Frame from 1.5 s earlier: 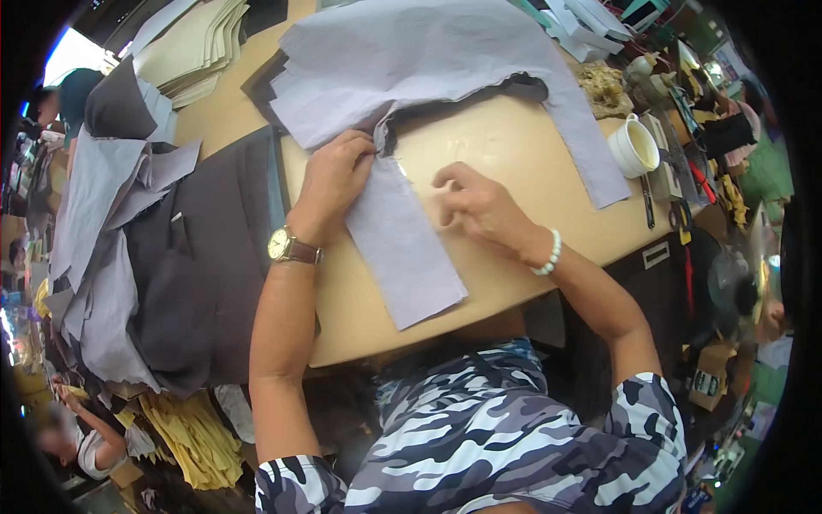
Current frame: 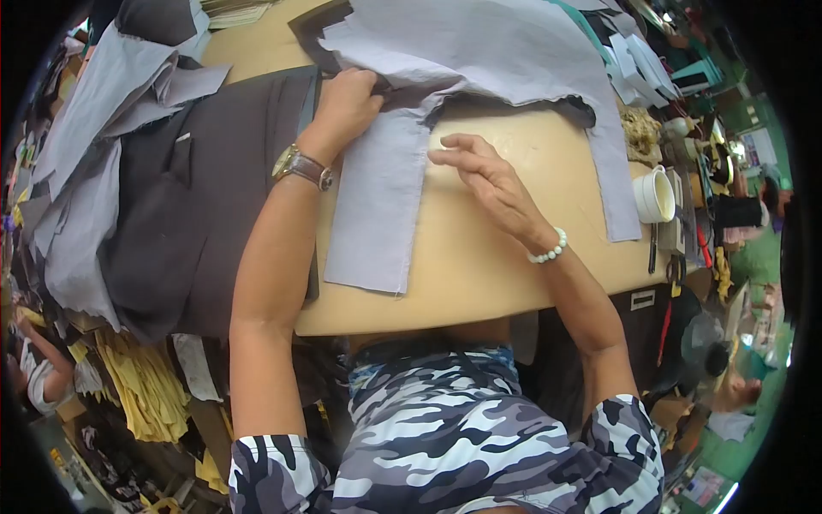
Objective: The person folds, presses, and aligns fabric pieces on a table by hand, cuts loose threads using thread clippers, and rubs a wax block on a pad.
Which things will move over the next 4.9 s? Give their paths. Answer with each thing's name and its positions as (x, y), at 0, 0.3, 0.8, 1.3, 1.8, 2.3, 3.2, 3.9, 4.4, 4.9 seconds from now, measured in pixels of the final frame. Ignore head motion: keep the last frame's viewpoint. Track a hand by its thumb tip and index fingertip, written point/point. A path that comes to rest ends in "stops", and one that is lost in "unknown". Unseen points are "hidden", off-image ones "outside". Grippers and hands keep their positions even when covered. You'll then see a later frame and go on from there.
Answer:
light grey fabric piece with dark backing: (456, 58) (454, 58) (455, 54) (461, 57) (466, 57) (475, 60) (493, 55) (490, 61) stops
black thread clippers: (652, 248) (652, 248) (652, 248) (652, 248) (652, 248) (652, 248) (660, 240) (638, 272) (616, 273) (609, 255)
right hand: (465, 172)/(433, 158) (450, 161)/(418, 150) (436, 230)/(403, 220) (427, 292)/(398, 275) (421, 307)/(404, 283) (422, 259)/(409, 234) (656, 237)/(674, 222) (643, 279)/(664, 251) (621, 275)/(644, 248) (609, 260)/(635, 230)

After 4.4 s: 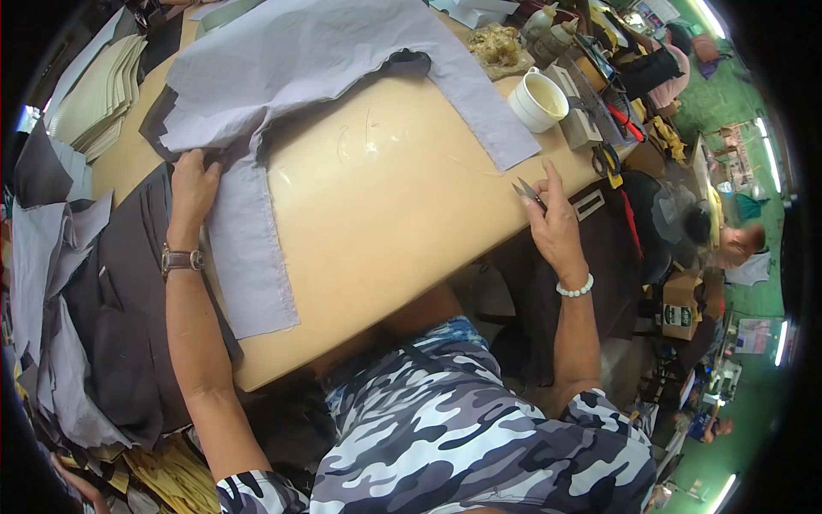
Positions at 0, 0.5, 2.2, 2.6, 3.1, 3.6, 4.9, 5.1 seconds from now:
black thread clippers: (533, 198) (514, 185) (297, 327) (297, 325) (298, 325) (315, 330) (564, 166) (564, 166)
right hand: (531, 200)/(544, 160) (511, 192)/(520, 148) (319, 323)/(274, 307) (315, 324)/(277, 311) (318, 320)/(275, 313) (330, 325)/(291, 309) (525, 144)/(568, 119) (509, 139)/(576, 120)

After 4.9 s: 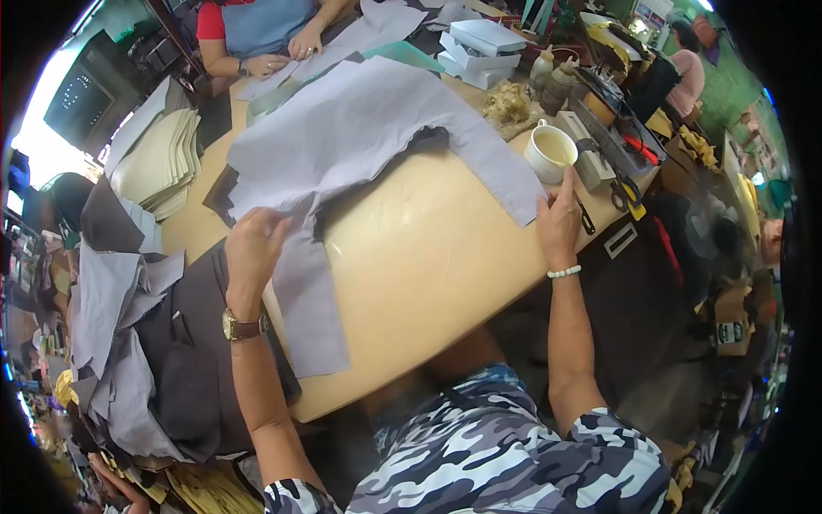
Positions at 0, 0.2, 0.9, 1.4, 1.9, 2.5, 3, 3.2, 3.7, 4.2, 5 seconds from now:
yellowish wax lump on square pad: (511, 108) (511, 108) (521, 103) (523, 79) (453, 198) (435, 237) (439, 241) (442, 237) (438, 242) stops
left hand: (291, 222)/(280, 215) (364, 166)/(356, 159) (518, 119)/(499, 82) (519, 86)/(505, 56) (445, 216)/(436, 165) (426, 263)/(420, 215) (428, 262)/(421, 214) (436, 270)/(415, 219) (432, 275)/(392, 217) (427, 280)/(398, 220) (427, 282)/(397, 223)
right hand: (539, 197)/(574, 165) (518, 198)/(572, 169) (528, 197)/(582, 180) (522, 196)/(574, 175) (523, 198)/(558, 168) (472, 233)/(448, 206) (506, 257)/(482, 244) (469, 275)/(452, 249) (446, 286)/(437, 257) (455, 287)/(437, 272) (448, 311)/(447, 271)

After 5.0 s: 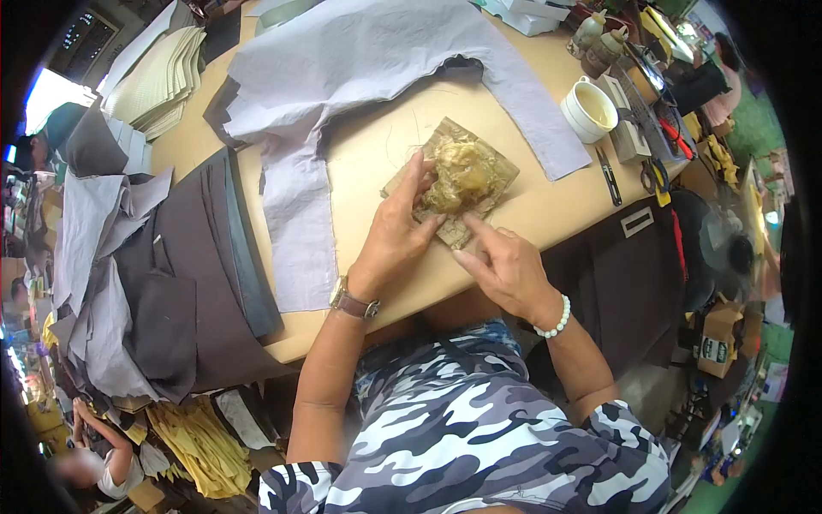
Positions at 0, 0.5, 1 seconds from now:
right hand: (461, 256)/(466, 210) (546, 196)/(480, 204) (506, 242)/(488, 235)

